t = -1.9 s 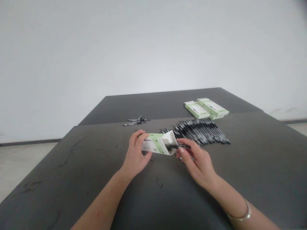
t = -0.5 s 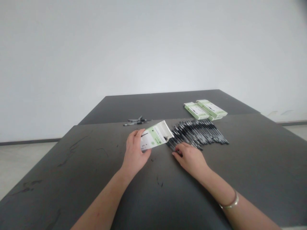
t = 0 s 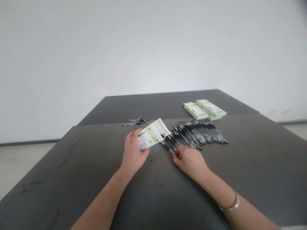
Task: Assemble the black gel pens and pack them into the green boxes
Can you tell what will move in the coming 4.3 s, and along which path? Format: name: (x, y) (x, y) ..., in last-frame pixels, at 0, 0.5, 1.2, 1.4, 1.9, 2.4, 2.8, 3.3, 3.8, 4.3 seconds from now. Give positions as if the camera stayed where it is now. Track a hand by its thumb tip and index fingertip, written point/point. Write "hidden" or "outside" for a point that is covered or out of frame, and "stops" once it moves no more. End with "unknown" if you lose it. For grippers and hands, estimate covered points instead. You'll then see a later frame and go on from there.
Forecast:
green and white pen box: (152, 135) (156, 139) (159, 143) (158, 143) (158, 143) (158, 144) (158, 143) (158, 140) stops
black gel pen: (170, 148) (199, 136) (186, 140) (181, 140) (178, 141) (175, 142) (175, 142) hidden hidden hidden
left hand: (145, 146)/(142, 130) (146, 150)/(147, 132) (148, 154)/(152, 135) (148, 154)/(152, 135) (148, 154)/(152, 135) (148, 154)/(152, 135) (148, 154)/(152, 135) (149, 152)/(150, 134) (150, 151)/(149, 133) (152, 151)/(149, 132)
right hand: (177, 154)/(178, 157) (189, 140)/(190, 138) (180, 141)/(179, 140) (186, 138)/(182, 137) (179, 142)/(178, 141) (180, 141)/(179, 138) (179, 142)/(176, 139) (182, 141)/(180, 142) (178, 149)/(179, 150) (179, 148)/(180, 150)

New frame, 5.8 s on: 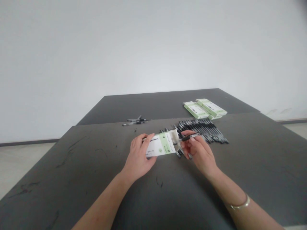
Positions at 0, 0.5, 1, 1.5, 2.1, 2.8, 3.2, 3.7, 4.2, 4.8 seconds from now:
green and white pen box: (161, 144) (161, 144) (161, 144) (161, 144) (161, 144) (158, 140) (158, 138) (157, 138) (157, 138) (161, 144)
black gel pen: (184, 139) (182, 141) (179, 140) (176, 141) (175, 143) hidden hidden hidden hidden hidden
black gel pen: hidden hidden hidden hidden hidden hidden hidden (173, 148) (198, 133) (200, 138)
right hand: (190, 137)/(184, 135) (184, 139)/(181, 139) (183, 140)/(183, 137) (181, 144)/(177, 141) (184, 147)/(176, 143) (188, 141)/(182, 140) (176, 151)/(176, 152) (178, 153)/(179, 155) (185, 140)/(185, 142) (181, 141)/(180, 141)

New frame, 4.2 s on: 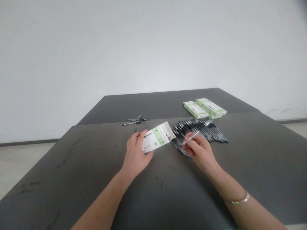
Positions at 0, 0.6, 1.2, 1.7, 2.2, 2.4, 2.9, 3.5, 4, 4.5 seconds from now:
green and white pen box: (156, 137) (161, 144) stops
black gel pen: (197, 132) (199, 137) (197, 144) (191, 142) (188, 141) (186, 139) (184, 139) (180, 142) (178, 141) (176, 140)
left hand: (149, 149)/(147, 132) (150, 154)/(154, 136) stops
right hand: (184, 139)/(185, 141) (181, 140)/(179, 140) (181, 140)/(179, 141) (182, 139)/(182, 141) (181, 140)/(182, 141) (181, 139)/(181, 140) (187, 135)/(184, 137) (187, 137)/(181, 140) (186, 139)/(181, 137) (181, 143)/(179, 138)

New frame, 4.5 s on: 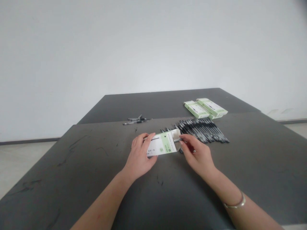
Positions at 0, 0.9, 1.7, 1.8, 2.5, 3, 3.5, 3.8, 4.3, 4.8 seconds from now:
green and white pen box: (162, 143) (160, 140) (158, 138) (158, 137) (156, 136) (160, 140) stops
black gel pen: hidden hidden hidden (175, 147) (176, 134) (183, 124) (191, 122) (196, 128) (188, 132) (186, 134)
left hand: (152, 154)/(154, 135) (152, 151)/(151, 133) (151, 150)/(149, 132) (151, 149)/(148, 132) (150, 149)/(147, 131) (151, 152)/(151, 133) stops
right hand: (183, 143)/(180, 138) (190, 138)/(186, 136) (178, 150)/(180, 153) (179, 151)/(181, 154) (180, 140)/(182, 146) (186, 137)/(185, 135) (189, 137)/(188, 130) (191, 138)/(189, 138) (183, 145)/(182, 144) (182, 145)/(180, 144)

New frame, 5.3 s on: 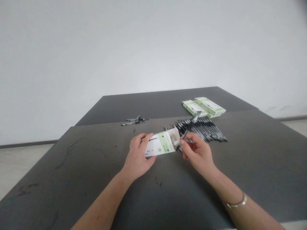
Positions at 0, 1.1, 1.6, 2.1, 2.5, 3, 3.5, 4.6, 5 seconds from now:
black gel pen: (188, 130) (192, 139) (185, 137) (180, 139) (177, 139) (176, 139) hidden hidden hidden
right hand: (180, 141)/(182, 143) (185, 136)/(186, 139) (189, 135)/(186, 134) (184, 137)/(184, 135) (182, 139)/(179, 136) (181, 141)/(177, 137) (186, 137)/(183, 136) (180, 148)/(182, 149) (181, 147)/(181, 150)

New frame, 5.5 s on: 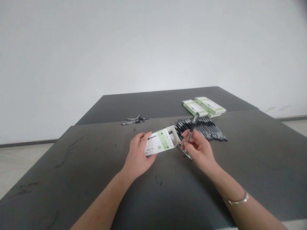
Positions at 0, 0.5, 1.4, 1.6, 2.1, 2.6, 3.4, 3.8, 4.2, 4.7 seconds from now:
green and white pen box: (160, 141) (160, 143) (162, 145) stops
black gel pen: (191, 134) (180, 132) (175, 133) (181, 130) (196, 131) (197, 131) (193, 132) (191, 134) (191, 135) (187, 136)
left hand: (152, 152)/(152, 133) (151, 154)/(154, 135) (152, 155)/(155, 137) stops
right hand: (184, 142)/(183, 137) (180, 147)/(173, 136) (177, 147)/(176, 152) (179, 143)/(175, 142) (185, 137)/(185, 130) (185, 135)/(196, 125) (185, 136)/(184, 134) (181, 137)/(183, 135) (190, 134)/(186, 132) (183, 135)/(181, 136)

